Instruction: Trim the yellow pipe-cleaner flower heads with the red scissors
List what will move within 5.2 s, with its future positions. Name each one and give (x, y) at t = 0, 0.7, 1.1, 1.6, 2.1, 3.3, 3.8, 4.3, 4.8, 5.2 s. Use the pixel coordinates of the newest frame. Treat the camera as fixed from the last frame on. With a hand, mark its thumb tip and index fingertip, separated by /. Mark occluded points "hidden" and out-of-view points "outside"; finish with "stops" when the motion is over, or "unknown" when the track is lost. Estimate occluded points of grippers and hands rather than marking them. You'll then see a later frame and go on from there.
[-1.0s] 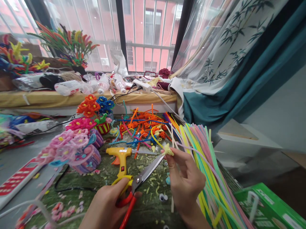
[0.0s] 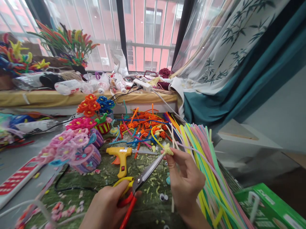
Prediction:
scissors with red and yellow handles: (137, 183) (138, 181) (137, 181) (135, 176) (137, 180) (137, 180) (135, 179) (132, 175) (132, 175) (120, 177)
yellow pipe-cleaner flower head: (167, 149) (168, 149) (168, 149) (168, 148) (170, 148) (169, 148) (171, 147) (166, 148) (161, 146) (145, 161)
left hand: (135, 193)/(123, 207) (130, 197)/(128, 202) (135, 196)/(122, 204) (128, 198)/(127, 194) (133, 193)/(128, 194) (135, 192)/(126, 203) (133, 188)/(124, 199) (129, 197)/(127, 197) (129, 200)/(130, 193) (136, 181)/(131, 196)
right hand: (168, 157)/(168, 152) (168, 155)/(170, 151) (168, 156)/(168, 153) (169, 155)/(170, 152) (170, 155)/(171, 151) (170, 155)/(170, 150) (170, 155)/(172, 150) (166, 155)/(167, 150) (161, 151)/(161, 150) (144, 167)/(145, 164)

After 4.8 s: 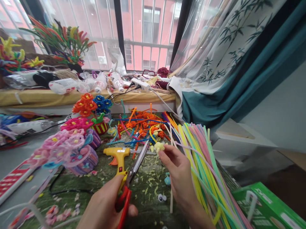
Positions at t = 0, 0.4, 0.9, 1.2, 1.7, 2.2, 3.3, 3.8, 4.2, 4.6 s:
scissors with red and yellow handles: (130, 177) (117, 179) (110, 179) (113, 180) (113, 181) (113, 183) (116, 181) (116, 179) (131, 182) (132, 183)
yellow pipe-cleaner flower head: (159, 147) (143, 162) (137, 162) (137, 163) (137, 164) (137, 164) (140, 165) (149, 157) (164, 149) (164, 149)
left hand: (126, 203)/(128, 195) (134, 183)/(129, 198) (130, 179)/(126, 192) (130, 181)/(127, 194) (130, 182)/(127, 194) (130, 182)/(127, 196) (132, 182)/(128, 198) (126, 180)/(125, 186) (132, 188)/(124, 196) (132, 189)/(125, 199)
right hand: (159, 152)/(159, 150) (142, 168)/(143, 166) (151, 169)/(145, 174) (145, 162)/(139, 161) (146, 164)/(148, 174) (139, 173)/(138, 175) (140, 170)/(140, 156) (151, 163)/(150, 160) (165, 158)/(165, 153) (165, 158)/(165, 152)

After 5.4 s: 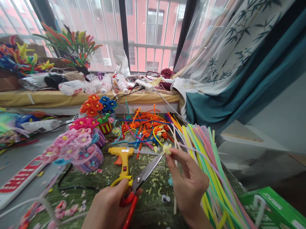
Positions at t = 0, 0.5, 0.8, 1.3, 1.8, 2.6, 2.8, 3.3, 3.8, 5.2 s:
scissors with red and yellow handles: (137, 183) (138, 184) (126, 174) (120, 176) (117, 173) (129, 179) (132, 177) (138, 182) (140, 184) (124, 177)
yellow pipe-cleaner flower head: (167, 149) (165, 150) (162, 151) (147, 164) (144, 164) (158, 153) (163, 151) (167, 149) (169, 149) (148, 164)
left hand: (134, 190)/(128, 201) (136, 193)/(126, 206) (132, 182)/(127, 193) (139, 178)/(133, 203) (133, 178)/(129, 205) (139, 181)/(130, 192) (137, 184)/(123, 200) (139, 189)/(130, 198) (141, 193)/(130, 207) (144, 180)/(133, 204)
right hand: (169, 158)/(168, 154) (166, 158)/(167, 155) (163, 157)/(163, 153) (152, 167)/(146, 162) (147, 170)/(146, 168) (163, 157)/(157, 150) (165, 155)/(160, 147) (173, 157)/(168, 149) (174, 158)/(170, 151) (152, 169)/(148, 164)

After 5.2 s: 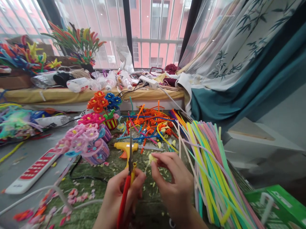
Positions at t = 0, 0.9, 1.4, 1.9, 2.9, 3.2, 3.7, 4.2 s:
scissors with red and yellow handles: (130, 169) (128, 170) (129, 170) (133, 170) (140, 170) (137, 168) (138, 168) (142, 170)
yellow pipe-cleaner flower head: (152, 158) (145, 161) (146, 162) (149, 159) (166, 146) (166, 145) (166, 145) (168, 143)
left hand: (148, 172)/(138, 194) (148, 179)/(139, 196) (144, 181)/(138, 203) unknown
right hand: (157, 162)/(152, 158) (147, 165)/(147, 166) (145, 169)/(147, 164) (152, 163)/(153, 169) (169, 152)/(167, 150) (169, 151)/(167, 150) (170, 150)/(167, 150) (171, 149)/(169, 147)

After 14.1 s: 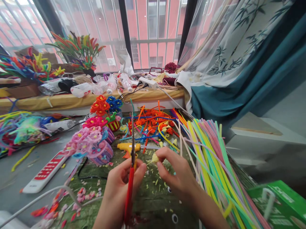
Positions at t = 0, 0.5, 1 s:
yellow pipe-cleaner flower head: (155, 158) (154, 154) (160, 168)
left hand: (150, 164)/(144, 173) (146, 161)/(141, 182) (154, 169)/(151, 190)
right hand: (159, 163)/(156, 167) (150, 167)/(149, 162) (151, 178)/(158, 175)

